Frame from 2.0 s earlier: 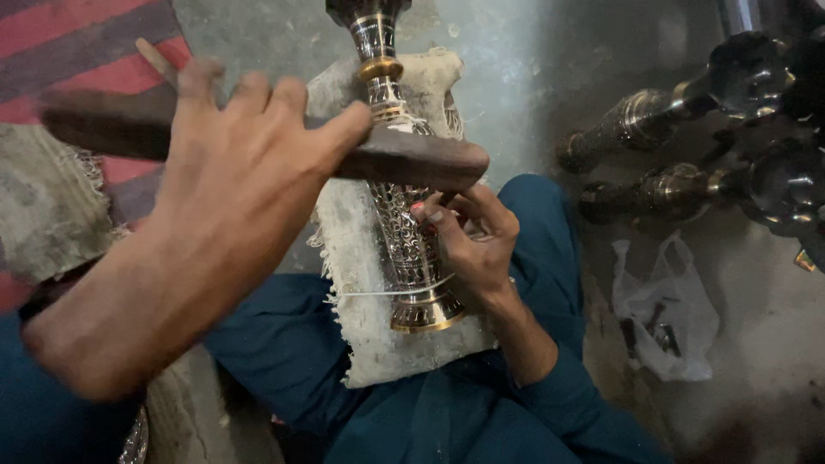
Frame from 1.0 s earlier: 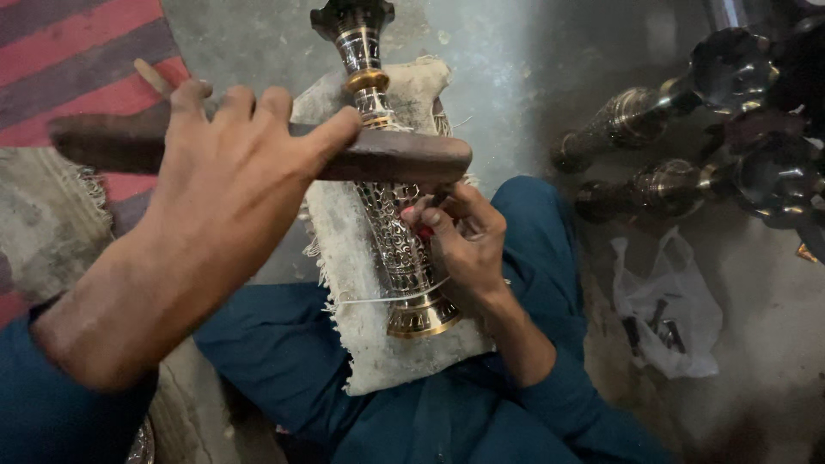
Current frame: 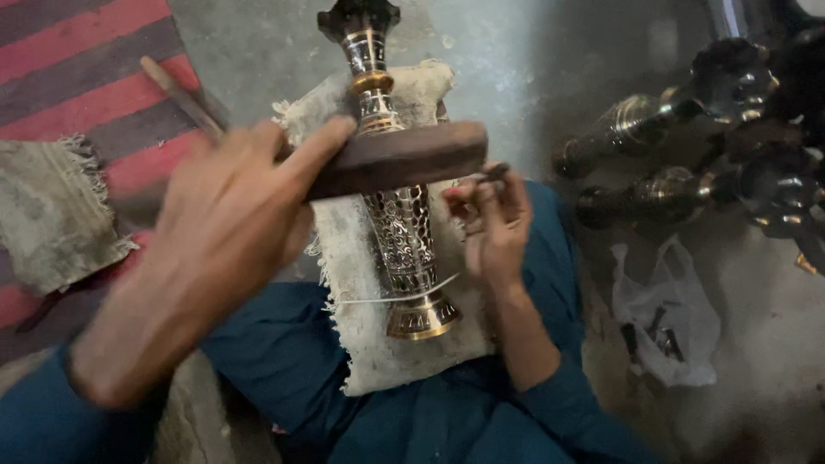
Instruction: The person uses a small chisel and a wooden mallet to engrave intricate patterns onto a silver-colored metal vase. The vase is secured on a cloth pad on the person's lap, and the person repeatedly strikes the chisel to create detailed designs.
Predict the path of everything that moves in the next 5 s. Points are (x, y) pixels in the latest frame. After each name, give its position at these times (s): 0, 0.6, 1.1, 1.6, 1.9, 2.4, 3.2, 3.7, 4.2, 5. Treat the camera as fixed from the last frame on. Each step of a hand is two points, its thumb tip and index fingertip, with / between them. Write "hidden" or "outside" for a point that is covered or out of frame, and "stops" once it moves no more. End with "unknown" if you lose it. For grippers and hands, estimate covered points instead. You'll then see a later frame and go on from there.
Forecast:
dark wooden mallet stick: (309, 174) (268, 272) (287, 255) (279, 243) (288, 231) (273, 236) (262, 226) (280, 222) (289, 245) (274, 244)
small metal chisel: (485, 178) (407, 195) (394, 195) (397, 196) (393, 197) hidden hidden (388, 189) (380, 200) (385, 188)
left hand: (289, 203)/(330, 134) (314, 301)/(278, 268) (289, 285)/(256, 224) (279, 266)/(276, 191) (278, 246)/(270, 181) (267, 240)/(277, 183) (261, 224)/(277, 170) (288, 258)/(260, 184) (282, 266)/(247, 204) (286, 271)/(239, 224)
right hand: (485, 182)/(479, 172) (410, 211)/(391, 190) (403, 213)/(382, 180) (400, 211)/(388, 197) (400, 210)/(389, 195) (405, 210)/(391, 198) (403, 208)/(392, 201) (398, 204)/(383, 185) (393, 211)/(375, 207) (394, 203)/(373, 180)

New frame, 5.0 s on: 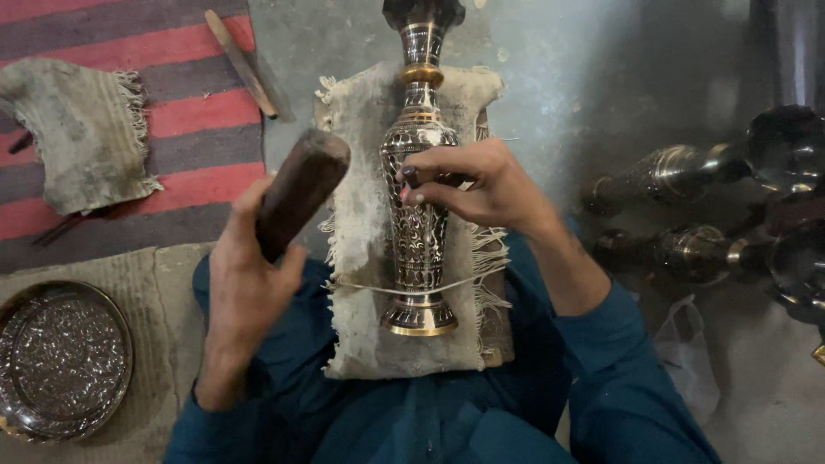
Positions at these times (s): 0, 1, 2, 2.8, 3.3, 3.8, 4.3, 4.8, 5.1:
dark wooden mallet stick: (290, 213) (284, 195) (294, 196) (284, 179) (263, 201) (307, 263) (304, 281) (304, 281) (317, 270)
small metal chisel: (410, 182) (410, 185) hidden (409, 173) (394, 186) (523, 161) (482, 181) (410, 170) (391, 176)
left hand: (296, 241)/(261, 185) (283, 213)/(287, 155) (286, 205)/(283, 147) (293, 211)/(259, 135) (287, 206)/(276, 152) (304, 293)/(303, 240) (461, 348)/(477, 321) (438, 343)/(451, 329) (325, 284)/(309, 242)
right hand: (416, 198)/(401, 172) (418, 199)/(407, 178) (420, 203)/(405, 186) (416, 190)/(404, 160) (411, 199)/(388, 177) (525, 168)/(517, 154) (477, 186)/(477, 167) (415, 192)/(403, 163) (398, 202)/(383, 166)

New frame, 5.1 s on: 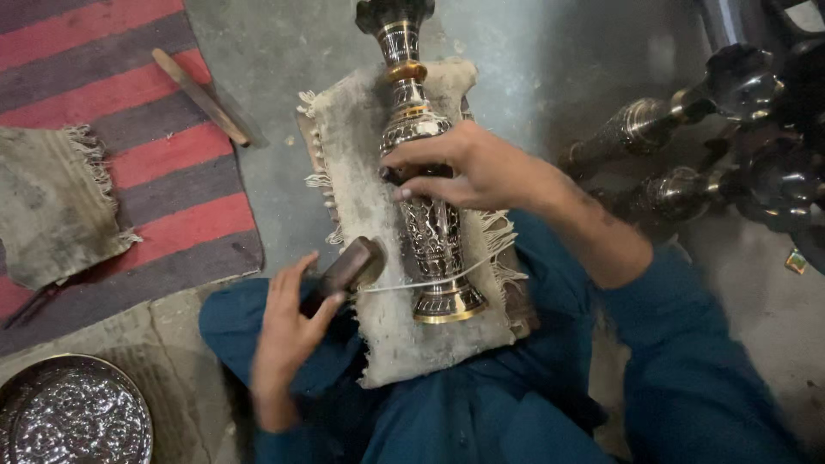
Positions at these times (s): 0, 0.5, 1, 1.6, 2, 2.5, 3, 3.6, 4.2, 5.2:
dark wooden mallet stick: (329, 286) (299, 259) (259, 215) (307, 213) (309, 215) (272, 221) (305, 213) (287, 211) (302, 234) (316, 296)
small metal chisel: (392, 175) (387, 178) (382, 176) (386, 177) (387, 178) (387, 182) (388, 180) (388, 168) (378, 193) (507, 130)
left hand: (337, 298)/(313, 260) (335, 282)/(316, 258) (316, 246)/(280, 216) (303, 243)/(276, 190) (301, 239)/(271, 187) (301, 234)/(260, 183) (293, 234)/(270, 185) (312, 241)/(274, 191) (314, 251)/(274, 203) (441, 326)/(440, 290)
right hand: (404, 199)/(382, 168) (400, 199)/(378, 170) (395, 198)/(373, 170) (394, 198)/(377, 180) (400, 198)/(380, 180) (403, 201)/(379, 182) (403, 203)/(386, 189) (402, 185)/(379, 162) (393, 208)/(366, 195) (499, 131)/(505, 124)

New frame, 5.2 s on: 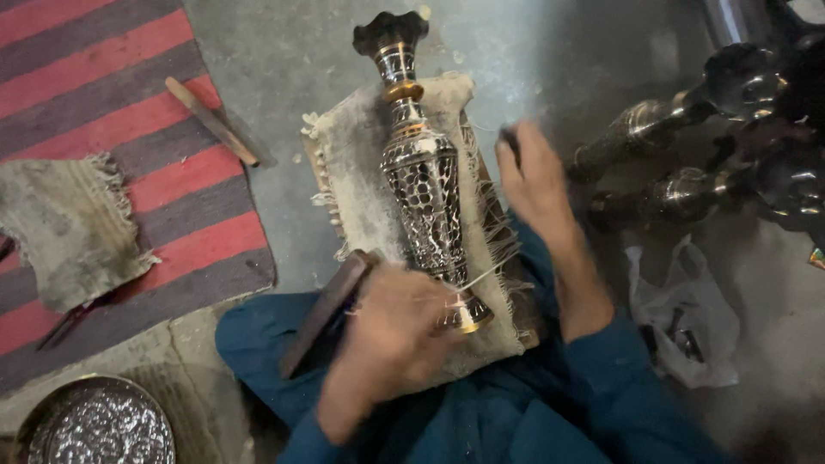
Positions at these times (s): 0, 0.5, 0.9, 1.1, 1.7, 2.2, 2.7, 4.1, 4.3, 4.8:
dark wooden mallet stick: (325, 312) (325, 312) (338, 294) (332, 305) (327, 195) (343, 179) (318, 181) (355, 156) (355, 151) (292, 166)
small metal chisel: (508, 139) (514, 195) (453, 188) (453, 186) (444, 184) stops
left hand: (450, 338)/(446, 303) (482, 331)/(496, 318) (351, 288)/(339, 262) (347, 333)/(338, 290) (302, 244)/(311, 162) (309, 175)/(359, 122) (310, 201)/(342, 123) (313, 152)/(363, 104) (306, 155)/(356, 107) (306, 166)/(344, 107)
right hand: (500, 140)/(506, 134) (511, 195)/(512, 185) (445, 195)/(447, 174) (443, 196)/(446, 172) (433, 195)/(442, 171) (429, 202)/(432, 186) (433, 191)/(438, 171) stops

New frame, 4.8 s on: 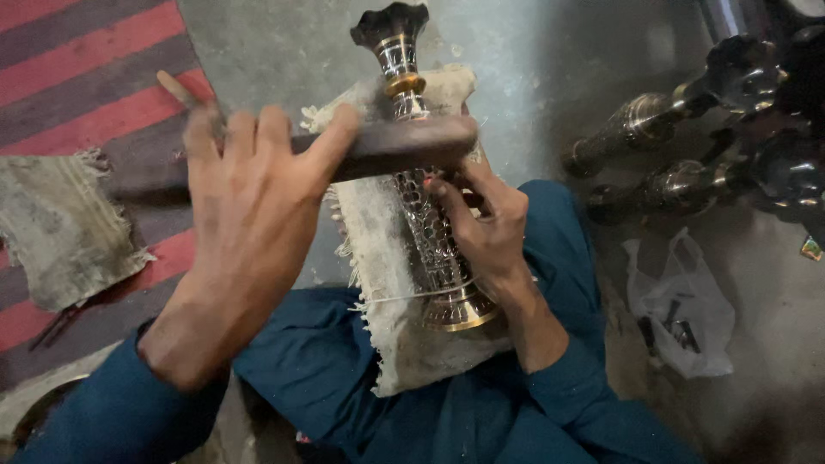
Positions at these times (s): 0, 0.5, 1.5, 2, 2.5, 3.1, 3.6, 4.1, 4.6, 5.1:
dark wooden mallet stick: (294, 159) (328, 178) (276, 158) (282, 147) (359, 123) (344, 125) (335, 125) (283, 227) (316, 204) (304, 143)
small metal chisel: (446, 175) (460, 160) (457, 156) (450, 166) (442, 159) (442, 160) (441, 160) (483, 150) (455, 145) (449, 143)
left hand: (307, 159)/(346, 98) (353, 227)/(325, 173) (291, 156)/(331, 97) (307, 138)/(357, 82) (308, 131)/(347, 82) (318, 143)/(348, 72) (308, 129)/(352, 78) (345, 251)/(311, 205) (338, 250)/(311, 204) (283, 172)/(312, 91)
right hand: (435, 187)/(441, 159) (449, 170)/(452, 148) (446, 168)/(444, 151) (438, 172)/(439, 148) (437, 172)/(442, 144) (434, 170)/(433, 149) (437, 174)/(435, 152) (477, 154)/(476, 138) (449, 153)/(449, 123) (445, 154)/(442, 131)

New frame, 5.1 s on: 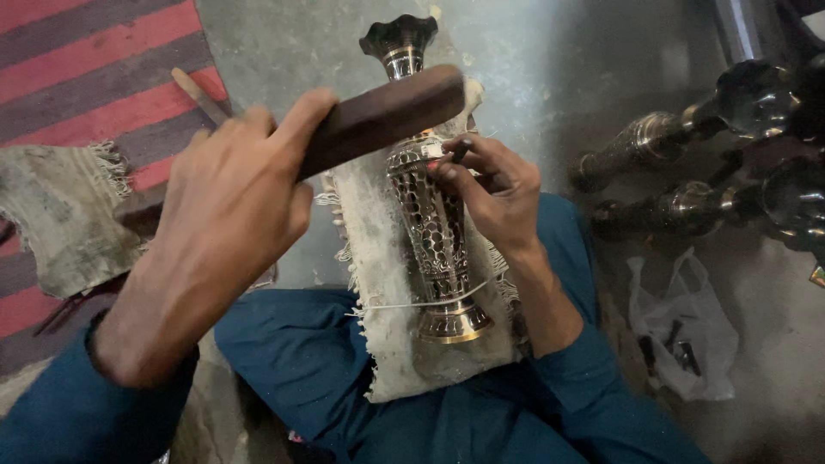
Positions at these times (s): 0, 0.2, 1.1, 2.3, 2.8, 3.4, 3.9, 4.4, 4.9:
dark wooden mallet stick: (309, 148) (361, 110) (298, 139) (361, 102) (337, 130) (328, 178) (347, 156) (339, 153) (311, 160)
small metal chisel: (454, 153) (453, 154) (449, 158) (453, 152) (476, 144) (440, 168) (440, 167) (439, 169) (439, 174)
left hand: (287, 176)/(319, 98) (319, 157)/(351, 66) (311, 142)/(352, 81) (312, 144)/(357, 64) (293, 195)/(299, 117) (307, 219)/(313, 148) (323, 208)/(333, 119) (312, 191)/(338, 116) (298, 172)/(326, 111)
right hand: (449, 165)/(448, 142) (446, 165)/(448, 142) (443, 168)/(441, 149) (447, 163)/(447, 139) (468, 148)/(459, 130) (437, 184)/(436, 156) (433, 187)/(432, 160) (434, 189)/(433, 159) (432, 190)/(430, 172)

